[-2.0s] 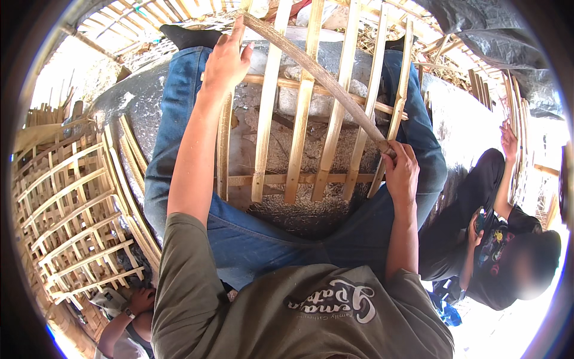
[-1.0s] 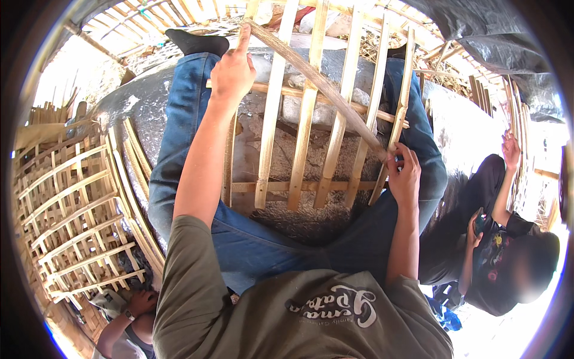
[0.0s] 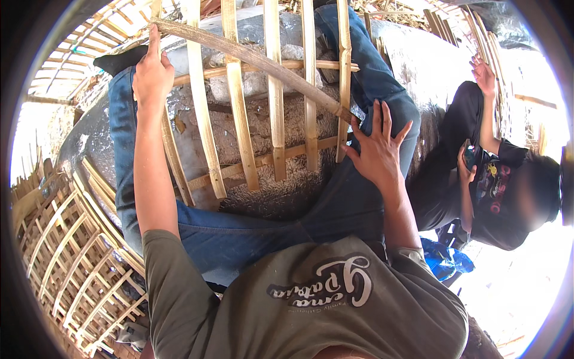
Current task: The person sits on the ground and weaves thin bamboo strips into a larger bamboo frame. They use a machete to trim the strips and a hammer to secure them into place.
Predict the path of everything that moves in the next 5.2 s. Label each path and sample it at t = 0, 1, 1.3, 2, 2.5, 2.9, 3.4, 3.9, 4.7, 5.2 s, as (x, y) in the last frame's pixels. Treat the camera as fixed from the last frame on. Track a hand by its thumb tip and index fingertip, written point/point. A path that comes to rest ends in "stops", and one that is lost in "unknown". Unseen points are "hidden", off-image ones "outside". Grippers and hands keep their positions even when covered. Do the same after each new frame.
long bamboo strip with one brown side and one pale side: (265, 64) (262, 61) (262, 52) (262, 60) (253, 55) (251, 54) (253, 56) stops
right hand: (347, 146)/(356, 121) (356, 126)/(355, 110) (369, 117)/(360, 109) (356, 122)/(355, 107) (359, 124)/(353, 96) (358, 125)/(345, 99) (353, 126)/(344, 99) (351, 127)/(344, 99) unknown

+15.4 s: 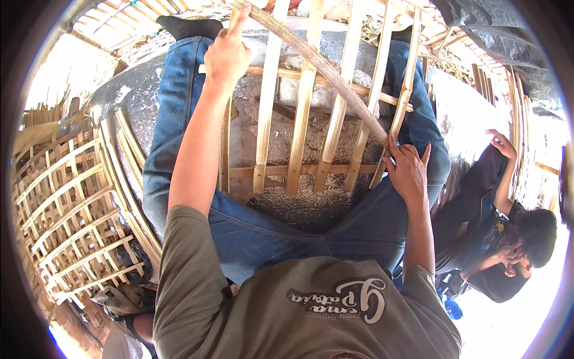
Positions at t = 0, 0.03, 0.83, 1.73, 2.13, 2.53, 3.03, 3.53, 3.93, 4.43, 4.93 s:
right hand: (386, 158)/(391, 134) (386, 158)/(391, 134) (386, 158)/(391, 133) (385, 157)/(390, 133) (385, 157)/(390, 133) (388, 156)/(391, 133) (391, 153)/(390, 134) (392, 153)/(390, 134) (392, 154)/(390, 134) (391, 155)/(391, 134) (400, 157)/(393, 131)

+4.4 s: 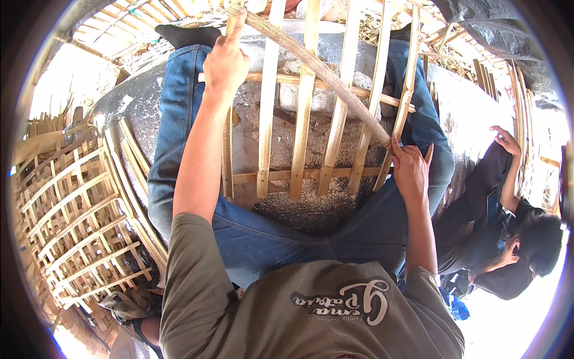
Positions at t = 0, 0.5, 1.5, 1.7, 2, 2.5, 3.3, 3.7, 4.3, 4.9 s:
long bamboo strip with one brown side and one pale side: (320, 68) (320, 64) (322, 58) (322, 58) (324, 55) (324, 55) (329, 62) (324, 61) (319, 69) (320, 69)
right hand: (395, 157)/(394, 136) (404, 159)/(395, 134) (408, 160)/(394, 131) (406, 160)/(395, 125) (405, 158)/(397, 121) (404, 154)/(393, 120) (392, 149)/(393, 119) (388, 152)/(388, 122) stops

